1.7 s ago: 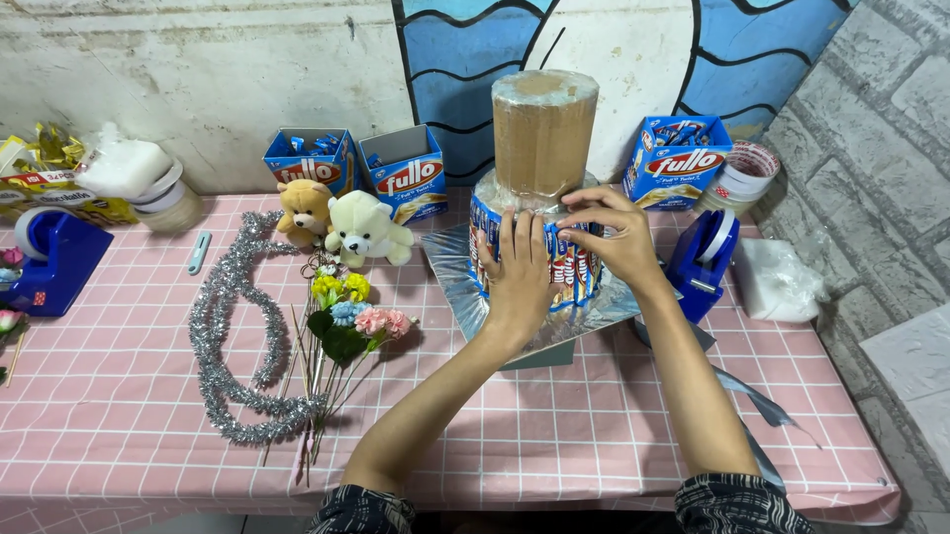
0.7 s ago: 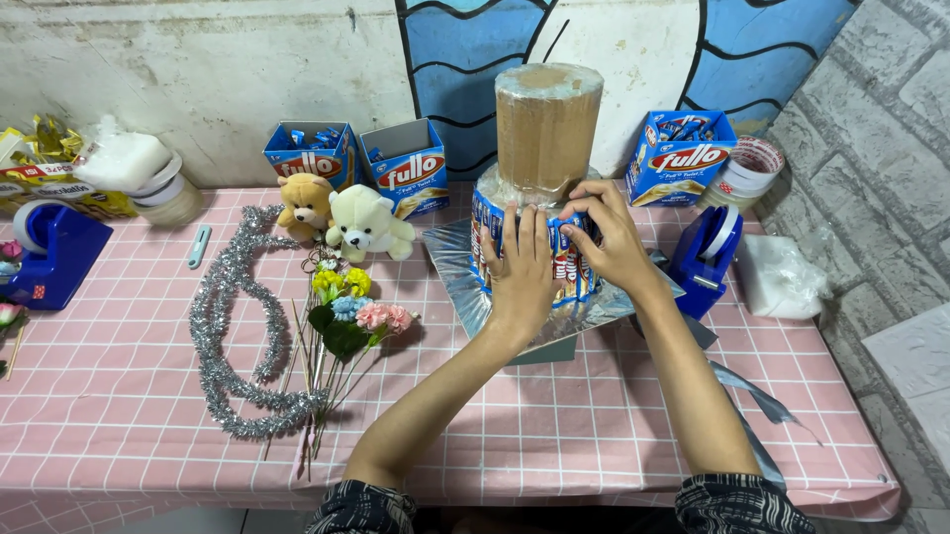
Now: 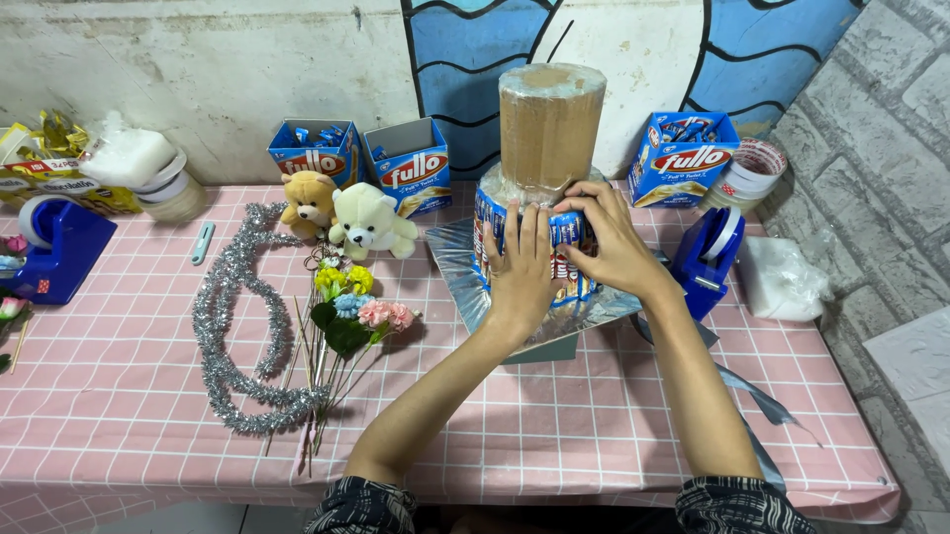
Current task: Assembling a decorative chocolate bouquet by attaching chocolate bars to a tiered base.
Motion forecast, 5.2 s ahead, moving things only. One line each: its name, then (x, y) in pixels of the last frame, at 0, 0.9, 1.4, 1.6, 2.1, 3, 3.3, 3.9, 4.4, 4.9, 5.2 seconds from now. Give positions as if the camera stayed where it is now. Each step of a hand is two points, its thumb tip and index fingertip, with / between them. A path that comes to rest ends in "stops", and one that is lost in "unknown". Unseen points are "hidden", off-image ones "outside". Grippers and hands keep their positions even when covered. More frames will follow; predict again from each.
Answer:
strip of clear tape: hidden hidden hidden (712, 260) (706, 282) (620, 302) (582, 283) hidden hidden hidden hidden
left hand: (565, 287)/(542, 214) (566, 295)/(541, 209) (555, 292)/(544, 208) (557, 290)/(554, 209) (552, 290)/(582, 219) stops
right hand: (559, 252)/(555, 210) (697, 206)/(698, 175) (724, 245)/(732, 248) (714, 263)/(720, 274) (713, 273)/(719, 277) (621, 300)/(619, 296) (590, 301)/(577, 260) (583, 305)/(575, 279) (585, 301)/(582, 266) (581, 295)/(596, 262) (574, 294)/(608, 292)

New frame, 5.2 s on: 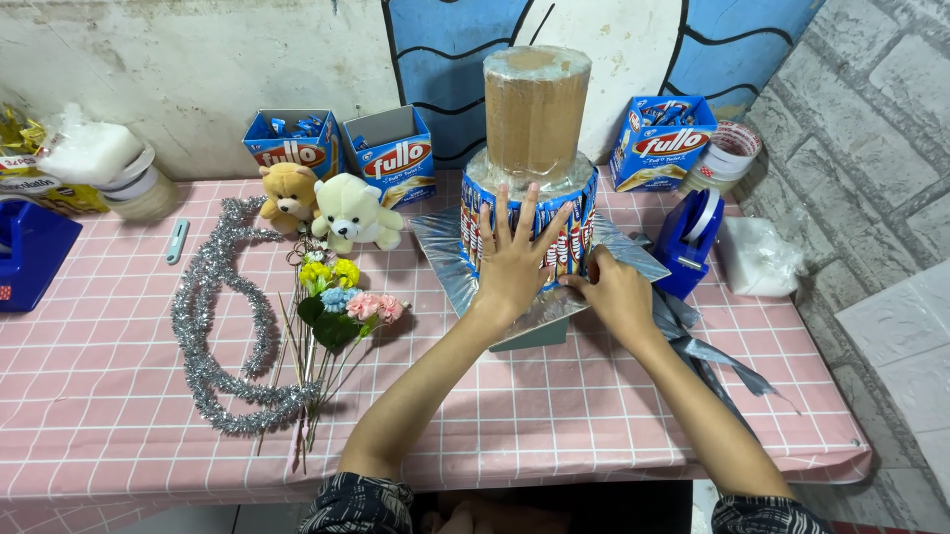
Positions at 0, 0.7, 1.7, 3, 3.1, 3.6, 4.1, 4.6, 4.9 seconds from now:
left hand: (547, 268)/(570, 207) (546, 250)/(554, 192) (524, 261)/(525, 192) (552, 253)/(520, 191) (553, 251)/(521, 191) (512, 279)/(484, 221) (473, 357)/(492, 294) (446, 297)/(464, 272) (445, 288)/(462, 272)
right hand: (562, 278)/(595, 275) (576, 287)/(571, 282) (556, 304)/(541, 273) (557, 303)/(551, 292) (556, 303)/(550, 293) (557, 304)/(551, 296) (544, 323)/(548, 297) stops

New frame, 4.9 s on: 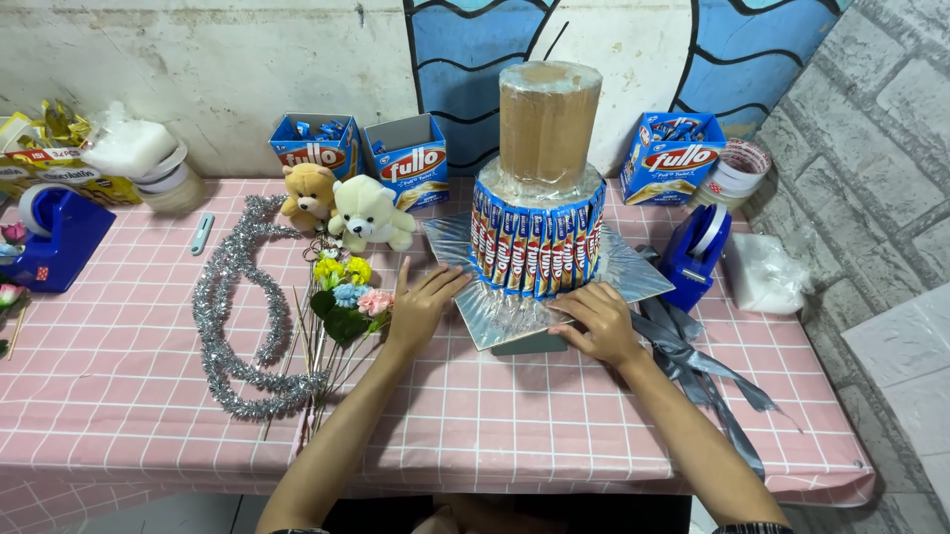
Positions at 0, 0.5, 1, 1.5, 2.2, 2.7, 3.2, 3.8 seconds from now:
left hand: (452, 291)/(469, 276) (461, 301)/(473, 289) (463, 313)/(471, 301) (458, 316)/(471, 305) (441, 296)/(457, 290) (416, 242)/(432, 245) (406, 111)/(402, 121) (424, 155)/(411, 167)
right hand: (546, 327)/(549, 307) (561, 338)/(563, 311) (559, 355)/(563, 327) (560, 358)/(564, 327) (581, 359)/(567, 328) (590, 346)/(567, 324) (594, 339)/(570, 325) (590, 319)/(570, 321)

